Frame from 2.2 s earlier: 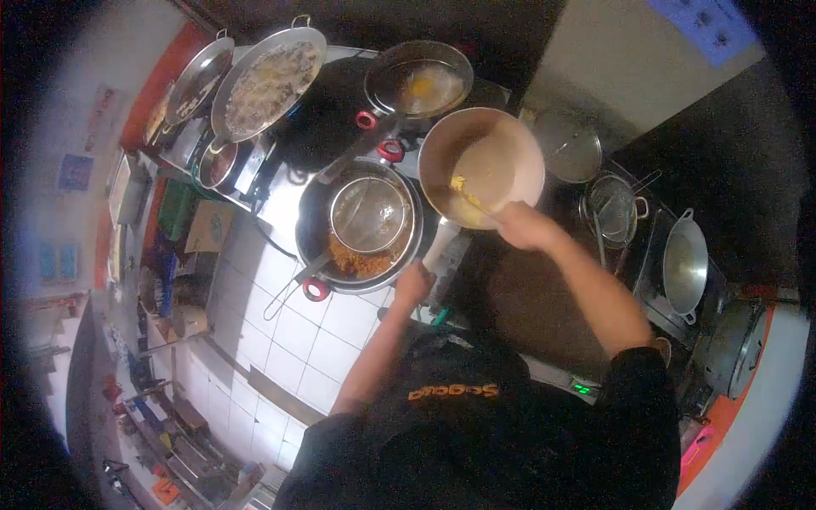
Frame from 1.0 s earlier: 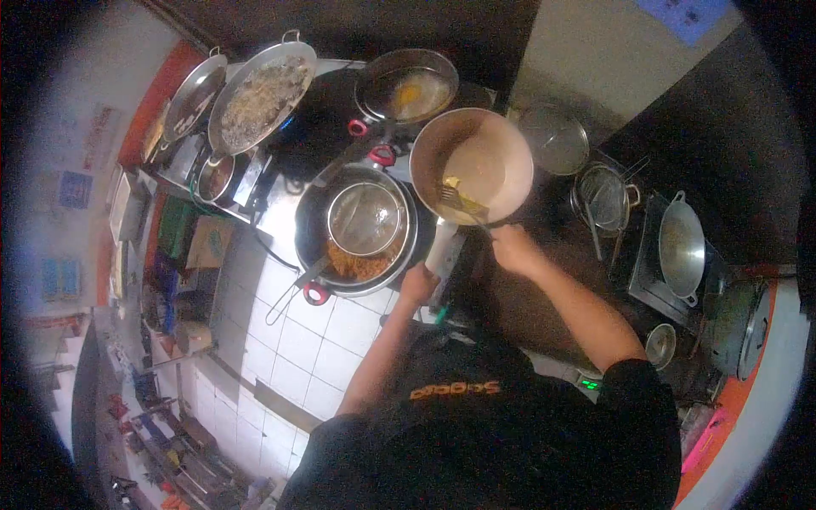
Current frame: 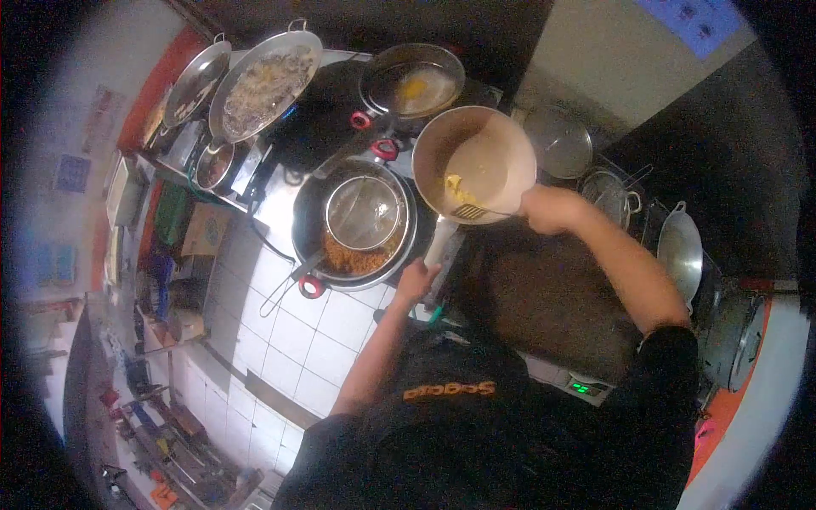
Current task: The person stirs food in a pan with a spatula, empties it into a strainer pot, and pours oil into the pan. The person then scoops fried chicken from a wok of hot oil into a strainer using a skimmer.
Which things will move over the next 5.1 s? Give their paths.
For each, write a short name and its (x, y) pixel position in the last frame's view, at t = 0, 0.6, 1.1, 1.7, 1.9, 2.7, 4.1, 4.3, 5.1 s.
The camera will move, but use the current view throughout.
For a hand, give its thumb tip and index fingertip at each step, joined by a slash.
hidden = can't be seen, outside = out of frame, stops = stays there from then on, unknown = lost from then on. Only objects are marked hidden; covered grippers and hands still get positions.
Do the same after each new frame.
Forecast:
beige frying pan: (474, 164) (475, 165) (476, 165) (476, 165) (474, 165) (476, 171) (371, 227) (353, 233) (375, 256)
slotted metal spatula: (495, 212) (497, 210) (490, 207) (478, 202) (468, 197) (555, 172) (239, 244) (227, 243) (311, 282)
left hand: (439, 267)/(427, 271) (440, 266)/(428, 271) (439, 266)/(429, 266) (441, 265)/(428, 263) (441, 264)/(428, 264) (447, 280)/(441, 285) (339, 358)/(337, 358) (322, 357)/(321, 356) (315, 373)/(311, 370)
right hand: (532, 219)/(528, 219) (527, 219)/(525, 215) (526, 210)/(518, 209) (513, 213)/(508, 212) (504, 212)/(500, 213) (585, 204)/(574, 197) (225, 255)/(224, 241) (214, 261)/(215, 242) (322, 286)/(329, 279)

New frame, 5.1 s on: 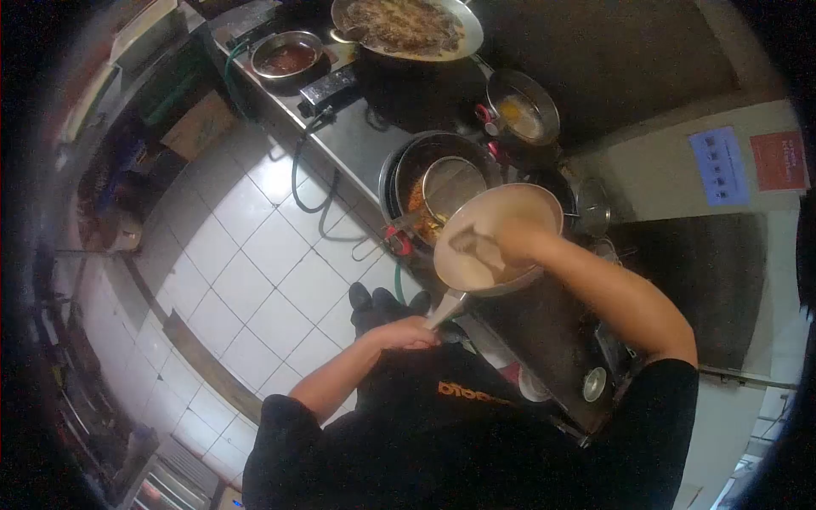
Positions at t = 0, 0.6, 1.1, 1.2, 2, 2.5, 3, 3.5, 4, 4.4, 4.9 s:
beige frying pan: (498, 240) (504, 253) (544, 225) (550, 214) (553, 203) stops
slotted metal spatula: (485, 242) (539, 221) (630, 298) (616, 316) (531, 304) stops
round metal pot lid: (593, 204) (593, 204) (593, 204) (593, 204) (593, 204) (601, 207) (621, 193) (569, 218) (585, 226) (589, 239) (588, 251)
clear plastic measuring cup: hidden hidden hidden hidden hidden hidden hidden (577, 210) (612, 199) (600, 215) (566, 208)
left hand: (439, 340)/(427, 336) (433, 345)/(426, 344) (506, 300)/(496, 302) (522, 285)/(513, 288) (605, 244)/(604, 237) (602, 211)/(601, 203) (630, 194)/(627, 191) (579, 222)/(584, 222) (593, 232)/(595, 233) (596, 243)/(597, 244) (595, 253)/(596, 255)
right hand: (512, 251)/(509, 246) (562, 248)/(555, 231) (620, 339)/(619, 324) (600, 349)/(600, 339) (525, 328)/(530, 327) (598, 328)/(595, 327) (593, 210)/(592, 207) (583, 198)/(582, 198) (614, 203)/(615, 205) (608, 203)/(605, 205) (570, 184)/(569, 190)

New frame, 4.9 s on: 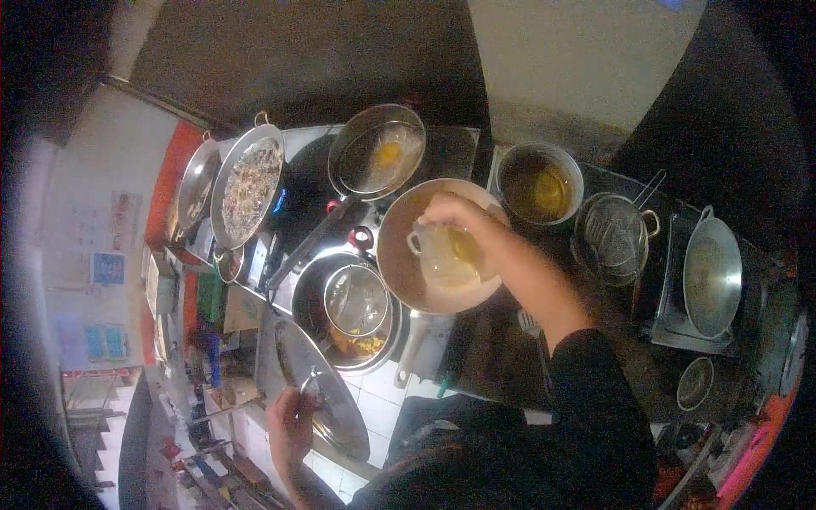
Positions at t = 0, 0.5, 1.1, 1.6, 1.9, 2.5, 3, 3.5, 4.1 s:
round metal pot lid: (320, 391) (326, 377) (328, 374) (323, 375) (320, 374) (321, 392) (325, 397) (334, 372) (527, 181)
clear plastic measuring cup: (441, 252) (471, 210) (543, 202) (533, 190) (526, 162) (465, 231) (418, 273) (498, 194) hidden
left hand: (310, 399)/(305, 404) (315, 388)/(308, 392) (316, 385)/(310, 388) (309, 389)/(306, 389) (310, 388)/(303, 391) (309, 404)/(303, 405) (315, 409)/(309, 414) (323, 384)/(313, 387) (519, 175)/(509, 173)
right hand: (422, 222)/(434, 225) (484, 188)/(494, 196) (533, 183)/(539, 176) (522, 171)/(527, 169) (533, 162)/(541, 161) (440, 208)/(455, 203) (398, 255)/(412, 254) (514, 177)/(518, 184) (589, 218)/(589, 210)

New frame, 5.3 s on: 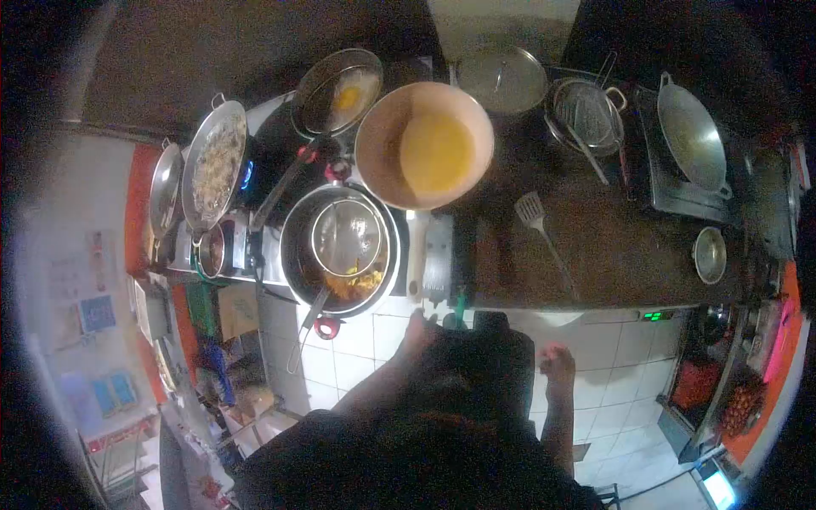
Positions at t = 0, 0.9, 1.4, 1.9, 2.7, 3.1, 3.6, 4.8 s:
beige frying pan: (425, 145) (425, 145) (425, 145) (425, 145) (425, 145) (420, 149) (430, 156) (431, 235)
left hand: (439, 319)/(436, 319) (428, 300)/(438, 303) (433, 302)/(431, 300) (436, 303)/(443, 307) (371, 421)/(373, 421) (342, 430)/(341, 429) (325, 394)/(327, 394) (364, 380)/(366, 379)
right hand: (553, 351)/(550, 345) (531, 463)/(533, 454) (567, 464)/(563, 460) (576, 462)/(574, 456) (450, 321)/(453, 313) (388, 266)/(395, 274) (406, 278)/(415, 286) (476, 399)/(481, 390)

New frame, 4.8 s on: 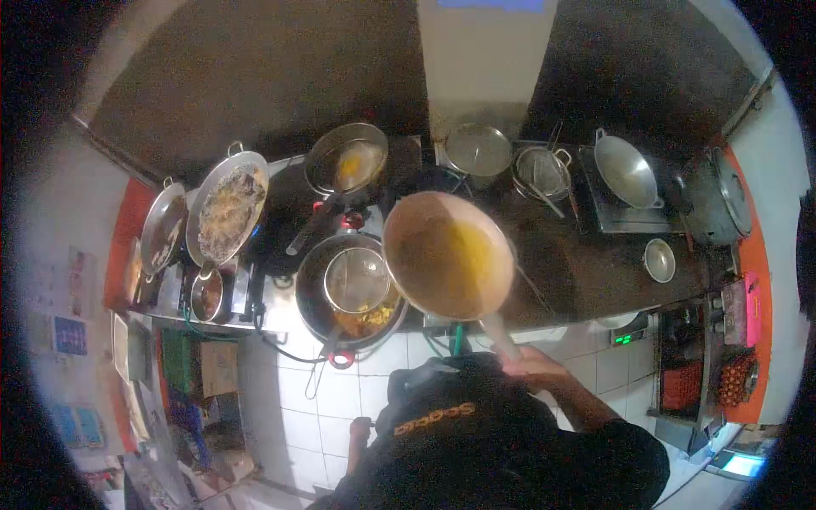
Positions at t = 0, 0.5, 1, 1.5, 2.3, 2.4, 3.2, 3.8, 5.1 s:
beige frying pan: (447, 255) (496, 293) (503, 240) (433, 195) (427, 199) stops
left hand: (370, 420)/(372, 419) (383, 423)/(381, 424) (381, 419)/(380, 419) (369, 447)/(374, 445) (384, 458)/(386, 455) (373, 457)/(376, 455) (379, 434)/(382, 430) (376, 431)/(379, 431) (296, 483)/(298, 482)
right hand: (504, 367)/(505, 361) (551, 378)/(570, 385) (533, 351)/(537, 346) (440, 289)/(446, 289) (531, 293)/(535, 285) (541, 296)/(545, 287) (531, 302)/(540, 297) (533, 198)/(534, 203) (297, 364)/(297, 373)

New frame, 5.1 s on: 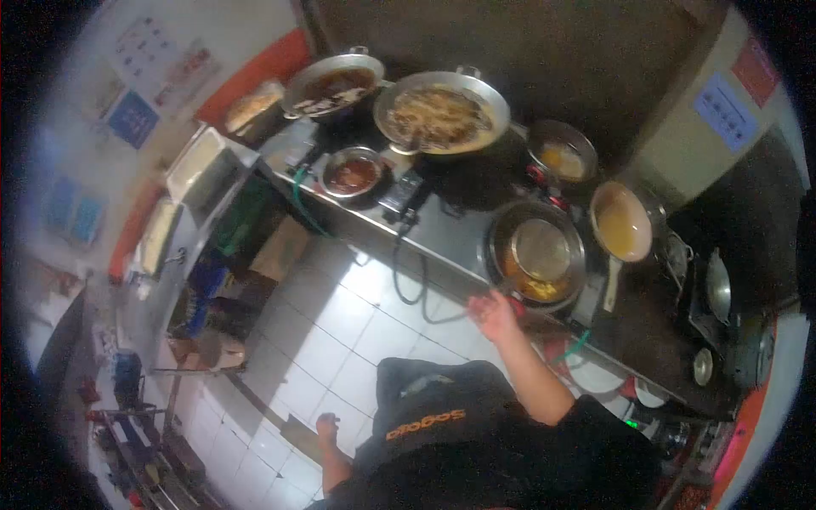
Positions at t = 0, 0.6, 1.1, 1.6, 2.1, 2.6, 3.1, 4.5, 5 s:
long-handled mesh skimmer: (539, 250) (539, 250) (539, 250) (539, 250) (539, 250) (539, 250) (539, 250) (505, 111) (434, 114)
left hand: (334, 413)/(335, 414) (345, 365)/(348, 367) (317, 291)/(316, 293) (390, 213)/(384, 212) (397, 221)/(391, 221) (395, 221)/(387, 222) (375, 235)/(372, 235) (297, 251)/(297, 254) (290, 275)/(289, 279)
right hand: (494, 290)/(483, 299) (458, 277)/(468, 270) (437, 219)/(444, 215) (402, 323)/(407, 325) (384, 348)/(387, 351) (393, 366)/(392, 366) (466, 341)/(460, 336) (453, 127)/(452, 128) (424, 128)/(423, 129)

